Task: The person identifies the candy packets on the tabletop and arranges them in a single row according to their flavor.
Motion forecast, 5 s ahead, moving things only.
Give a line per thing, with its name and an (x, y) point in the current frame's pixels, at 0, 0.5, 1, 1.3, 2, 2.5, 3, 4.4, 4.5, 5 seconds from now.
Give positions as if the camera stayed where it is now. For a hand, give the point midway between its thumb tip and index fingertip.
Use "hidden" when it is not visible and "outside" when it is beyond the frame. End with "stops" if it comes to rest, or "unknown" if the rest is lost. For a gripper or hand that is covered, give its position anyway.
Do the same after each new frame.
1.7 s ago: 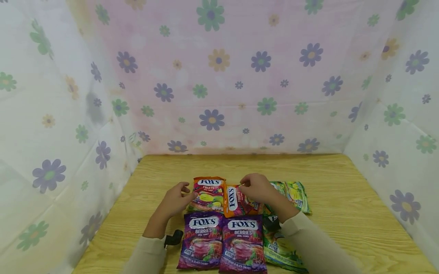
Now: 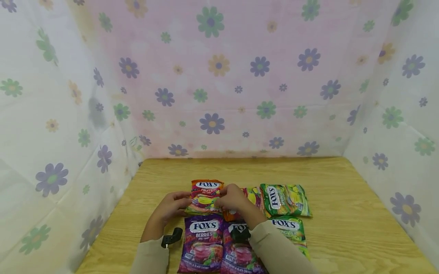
orange Fox's Fruits candy packet: (205, 197) (197, 188) (182, 181) (176, 183) (174, 187) stops
left hand: (187, 195) (178, 188) (160, 183) (154, 184) (151, 189) (150, 190) (150, 190) (151, 190) (151, 190) (159, 182)
right hand: (211, 199) (203, 191) (190, 184) (187, 182) (183, 186) (183, 187) (184, 187) (229, 184) (231, 184) (243, 181)

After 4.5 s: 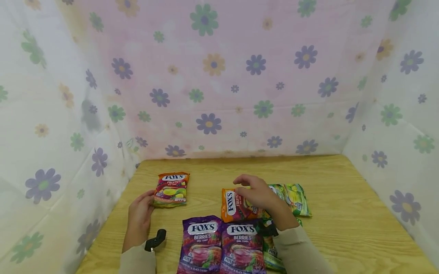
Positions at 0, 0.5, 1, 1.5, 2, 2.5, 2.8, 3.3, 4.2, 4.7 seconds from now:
left hand: (148, 192) (155, 184) (208, 195) (225, 211) (225, 216) (225, 215) (225, 214) (225, 216) (221, 216) (222, 215)
right hand: (229, 185) (241, 182) (241, 186) (240, 189) (242, 191) stops

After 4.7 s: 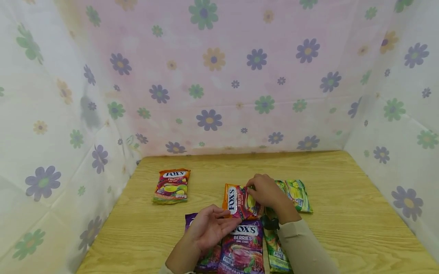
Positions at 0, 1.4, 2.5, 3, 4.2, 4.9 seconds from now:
orange Fox's Fruits candy packet: (243, 202) (243, 200) (237, 192) (235, 189) (224, 176) (216, 169)
left hand: (223, 212) (222, 210) (216, 201) (212, 196) (200, 177) (197, 171)
right hand: (241, 190) (242, 188) (242, 183) (240, 181) (230, 169) (223, 161)

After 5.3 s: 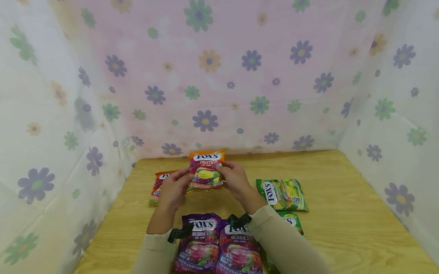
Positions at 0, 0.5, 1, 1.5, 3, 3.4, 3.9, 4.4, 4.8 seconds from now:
orange Fox's Fruits candy packet: (206, 170) (200, 175) (200, 181) (199, 184) stops
left hand: (187, 170) (181, 175) (179, 179) (179, 180) (182, 187) (182, 184) (179, 184) (171, 198) (175, 212)
right hand: (213, 163) (207, 170) (205, 178) (207, 180) (207, 187) (206, 186) (211, 187) (212, 199) (206, 223)

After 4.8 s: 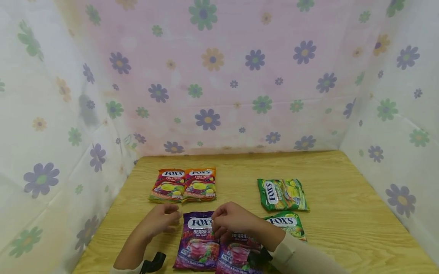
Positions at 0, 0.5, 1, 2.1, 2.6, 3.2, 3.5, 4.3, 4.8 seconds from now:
purple Fox's Berries candy packet: (199, 241) (199, 240) (200, 239) (197, 236) (197, 228) (205, 211) (213, 197) (226, 168) (228, 167)
left hand: (176, 210) (179, 227) (179, 231) (177, 227) (178, 221) (184, 204) (190, 192) (202, 168) (206, 167)
right hand: (208, 221) (211, 226) (213, 226) (210, 219) (212, 211) (222, 193) (231, 180) (241, 166) (240, 167)

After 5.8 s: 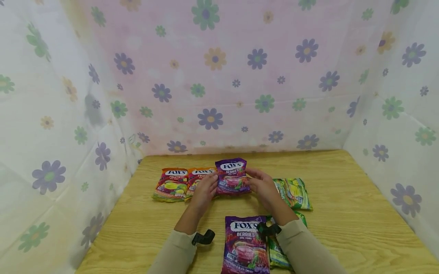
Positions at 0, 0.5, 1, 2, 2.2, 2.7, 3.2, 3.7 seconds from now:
green Fox's Spring Tea candy packet: (288, 194) (288, 194) (288, 194) (293, 193) (296, 193) (300, 193) stops
right hand: (242, 174) (241, 176) (240, 178) (251, 178) stops

